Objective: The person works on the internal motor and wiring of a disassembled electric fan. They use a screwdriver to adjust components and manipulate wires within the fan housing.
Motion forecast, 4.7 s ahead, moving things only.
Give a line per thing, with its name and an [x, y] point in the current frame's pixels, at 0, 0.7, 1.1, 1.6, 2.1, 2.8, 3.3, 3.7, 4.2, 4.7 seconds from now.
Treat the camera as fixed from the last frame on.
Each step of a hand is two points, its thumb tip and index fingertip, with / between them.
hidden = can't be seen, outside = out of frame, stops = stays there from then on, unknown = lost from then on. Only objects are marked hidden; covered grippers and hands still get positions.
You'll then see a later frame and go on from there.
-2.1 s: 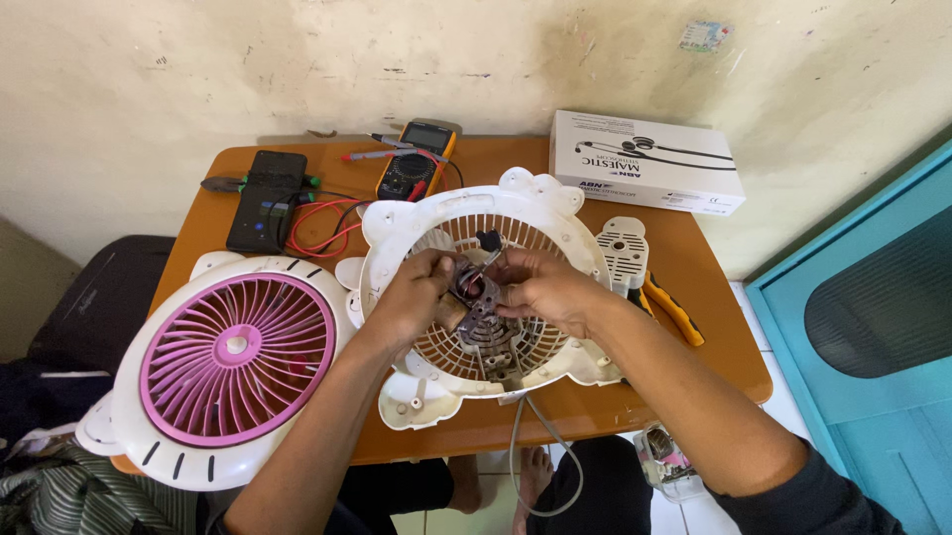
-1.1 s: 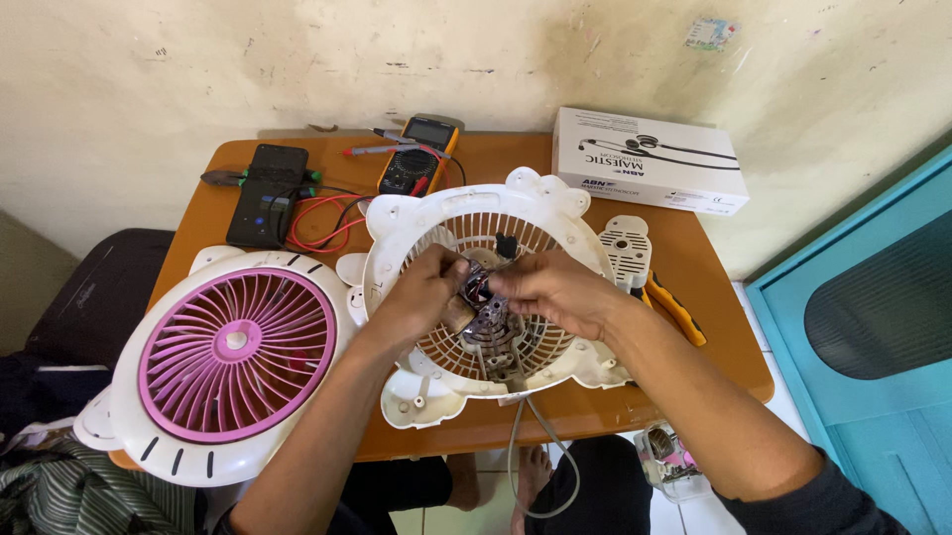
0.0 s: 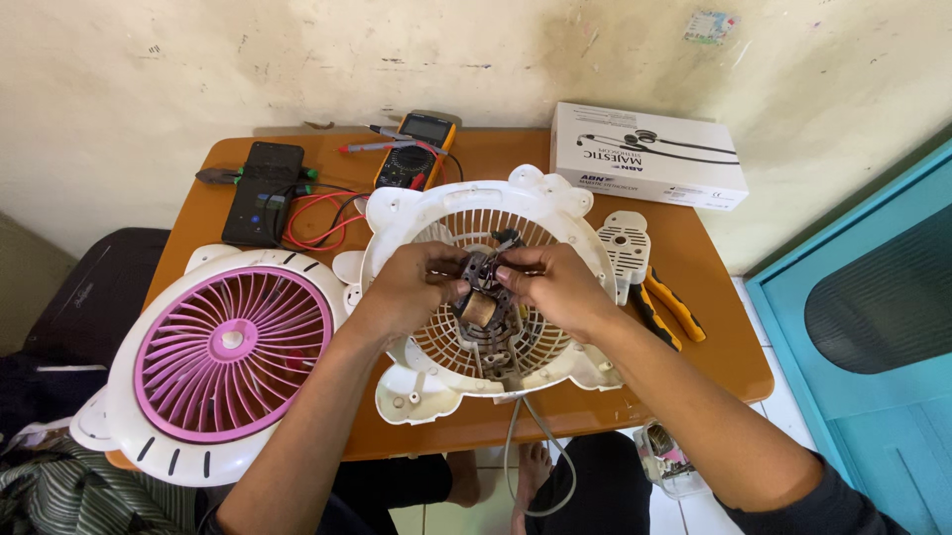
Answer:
left hand: [466, 291]/[472, 263] [468, 296]/[471, 256] [462, 273]/[471, 260] [466, 273]/[469, 257] [466, 267]/[472, 266] [458, 282]/[470, 264] [459, 277]/[469, 262] [460, 285]/[478, 258] [453, 278]/[470, 250] [461, 278]/[477, 253]
right hand: [502, 275]/[497, 264] [502, 269]/[497, 251] [509, 260]/[501, 245] [509, 264]/[503, 248] [500, 265]/[500, 252] [495, 264]/[498, 256] [493, 261]/[495, 260] [495, 263]/[495, 255] [499, 298]/[489, 253] [509, 289]/[503, 263]

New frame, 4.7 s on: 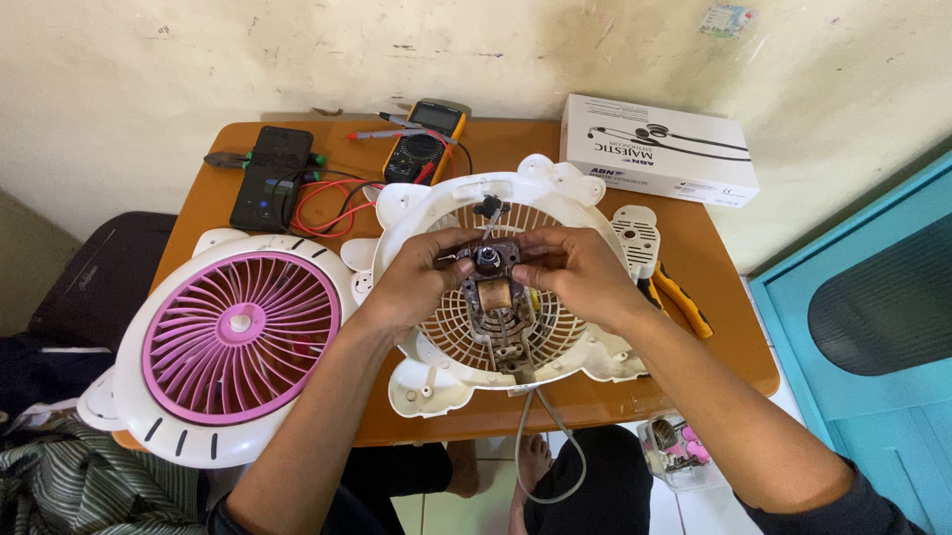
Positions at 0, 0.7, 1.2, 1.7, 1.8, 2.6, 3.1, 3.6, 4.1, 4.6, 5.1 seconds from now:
fan motor with copper coil: [492, 276] [500, 272] [507, 273] [505, 288] [508, 290] [536, 308] [545, 313] [552, 311] [499, 269] [483, 252] [483, 256]
white rear fan housing: [500, 282] [500, 282] [500, 282] [500, 282] [500, 282] [509, 271] [519, 281] [532, 285] [497, 265] [494, 241] [494, 235]
black motor end bracket: hidden hidden hidden hidden [664, 367] [658, 359] [736, 317] [630, 304] [530, 252] [509, 215] [487, 216]
left hand: [473, 266]/[489, 242] [479, 237]/[497, 231] [501, 274]/[507, 236] [500, 251]/[508, 250] [504, 254]/[512, 256] [532, 272]/[537, 267] [544, 278]/[549, 272] [550, 279]/[558, 269] [482, 224]/[502, 227] [467, 216]/[483, 208] [467, 214]/[490, 217]
right hand: [521, 279]/[515, 253] [524, 266]/[518, 245] [530, 268]/[525, 246] [529, 277]/[531, 247] [548, 263]/[547, 251] [639, 381]/[641, 349] [707, 324]/[729, 298] [589, 313]/[600, 274] [516, 279]/[522, 242] [501, 234]/[503, 191] [515, 231]/[514, 212]

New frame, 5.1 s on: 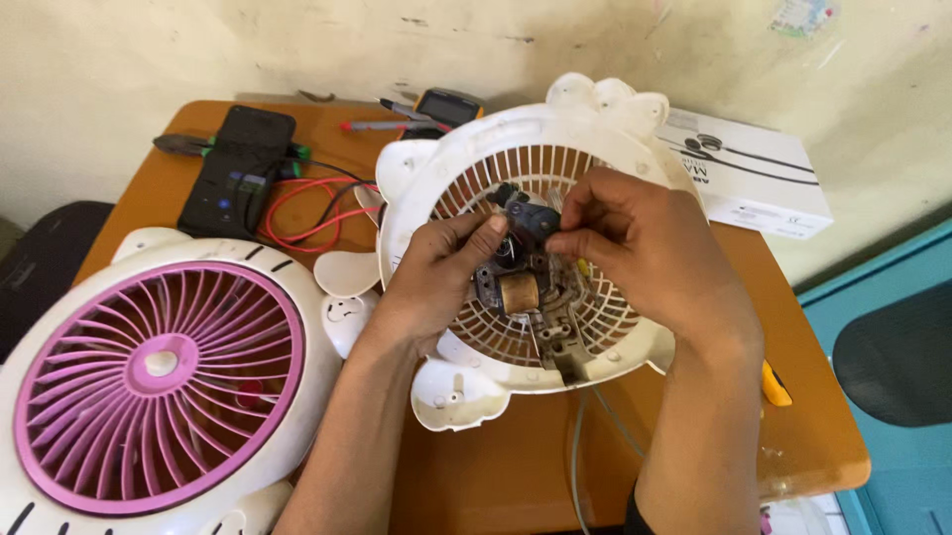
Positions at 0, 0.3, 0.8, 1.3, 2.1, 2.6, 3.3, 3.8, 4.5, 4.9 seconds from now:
black motor end bracket: [534, 223] [526, 257] [499, 254] [508, 259] [522, 267] [530, 272] [522, 282] stops
left hand: [501, 220]/[526, 226] [497, 221]/[526, 231] [472, 217]/[501, 226] [461, 214]/[488, 209] [488, 275]/[512, 225] [505, 302]/[512, 227] [510, 290]/[513, 227] [514, 288]/[515, 226] [514, 289]/[524, 232] [517, 291]/[527, 232]
right hand: [562, 246]/[563, 220] [558, 246]/[548, 229] [522, 240]/[533, 224] [498, 275]/[532, 235] [529, 268]/[542, 242] [533, 274]/[545, 249] [541, 274]/[523, 244] [546, 286]/[535, 241] [565, 291]/[537, 273] [571, 291]/[548, 274]

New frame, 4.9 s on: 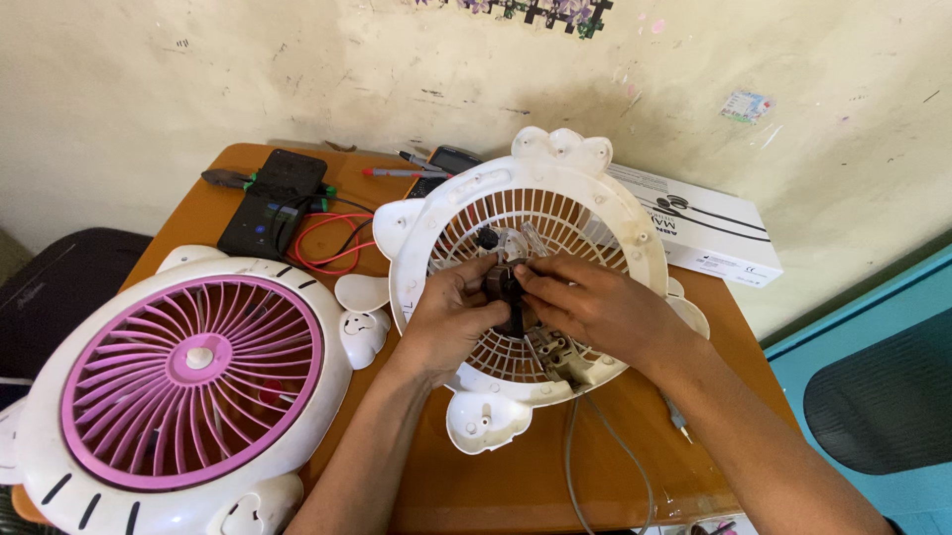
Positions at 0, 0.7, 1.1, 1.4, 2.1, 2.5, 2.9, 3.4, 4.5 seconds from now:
fan motor with copper coil: [503, 296] [499, 299] [513, 301] [515, 300] [519, 297] [515, 297] [520, 300] [514, 305] [537, 326]
black motor end bracket: [512, 296] [509, 299] [514, 279] [511, 276] [517, 279] [515, 280] [520, 286] [516, 290] [546, 332]
left hand: [509, 311]/[518, 264] [521, 312]/[521, 275] [488, 279]/[503, 260] [484, 276]/[505, 253] [516, 305]/[514, 253] [522, 295]/[521, 257] [528, 307]/[526, 269] [530, 306]/[533, 275] [564, 352]/[563, 319]
right hand: [553, 312]/[534, 298] [537, 313]/[515, 278] [552, 277]/[537, 231] [549, 274]/[525, 251] [549, 285]/[531, 255] [546, 290]/[529, 258] [550, 295]/[527, 261] [545, 295]/[523, 259] [648, 330]/[648, 314]

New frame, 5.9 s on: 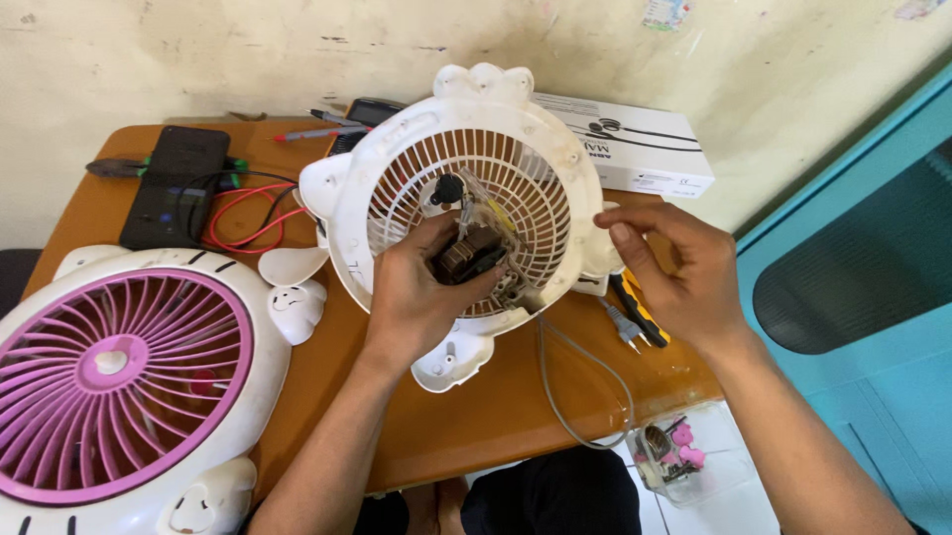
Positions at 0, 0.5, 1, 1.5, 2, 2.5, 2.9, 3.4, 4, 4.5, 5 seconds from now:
fan motor with copper coil: [467, 253] [503, 285] [454, 261] [483, 274] [464, 256] [480, 269] [513, 301] [513, 314] stops
white rear fan housing: [466, 215] [476, 216] [463, 209] [485, 211] [478, 210] [466, 214] [487, 216] [466, 217] [473, 219] [473, 217] [482, 216]
black motor end bracket: [478, 266] [511, 296] [461, 273] [490, 284] [473, 267] [488, 281] [519, 315] [519, 329] stops
clear and yellow screwdriver: [494, 208] [494, 208] [494, 208] [494, 208] [507, 215] [548, 142] [640, 317] [668, 333] [631, 338] [691, 362] [694, 400]
left hand: [499, 271]/[475, 220] [526, 309]/[499, 243] [474, 281]/[446, 221] [501, 293]/[485, 234] [491, 274]/[463, 227] [504, 288]/[473, 229] [532, 326]/[515, 261] [529, 339]/[518, 276] stops
right hand: [613, 232]/[604, 218] [627, 289]/[616, 281] [676, 273]/[674, 262] [624, 252]/[630, 241] [493, 208]/[515, 178] [531, 157]/[535, 159] [628, 330]/[643, 304] [680, 345]/[673, 320] [645, 350]/[636, 324] [701, 360]/[692, 341] [681, 405]/[685, 392]

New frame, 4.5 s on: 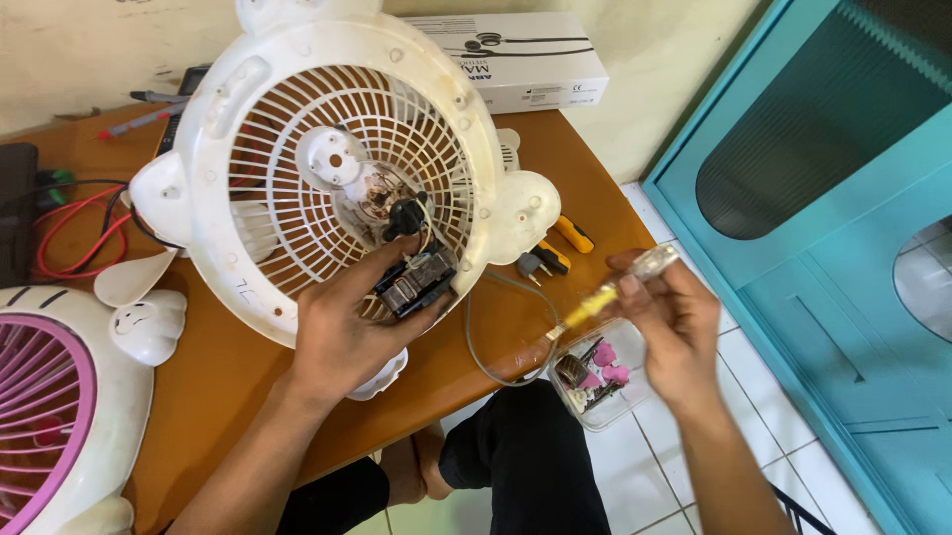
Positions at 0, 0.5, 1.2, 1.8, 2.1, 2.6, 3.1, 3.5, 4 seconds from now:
fan motor with copper coil: [415, 281] [419, 280] [403, 268] [386, 259] [378, 257] [379, 261] stops
white rear fan housing: [336, 178] [344, 176] [357, 185] [357, 188] [353, 191] stops
black motor end bracket: [425, 294] [429, 293] [415, 278] [384, 247] [360, 231] [357, 235] stops
clear and yellow screwdriver: [611, 291] [625, 326] [612, 227] [526, 158] [473, 154] [460, 164] [462, 165] [462, 175] [443, 201]
left hand: [438, 299]/[411, 238] [441, 297]/[415, 235] [437, 291]/[390, 218] [398, 257]/[350, 206] [372, 237]/[362, 191] [366, 234]/[380, 201] [366, 234]/[383, 205] [367, 234]/[385, 206] [371, 236]/[394, 212]
right hand: [626, 285]/[616, 266] [618, 332]/[621, 318] [628, 209]/[613, 193] [533, 125]/[531, 139] [471, 141]/[486, 126] [459, 159]/[478, 135] [464, 167]/[482, 141] [460, 176]/[480, 150] [434, 208]/[453, 190]

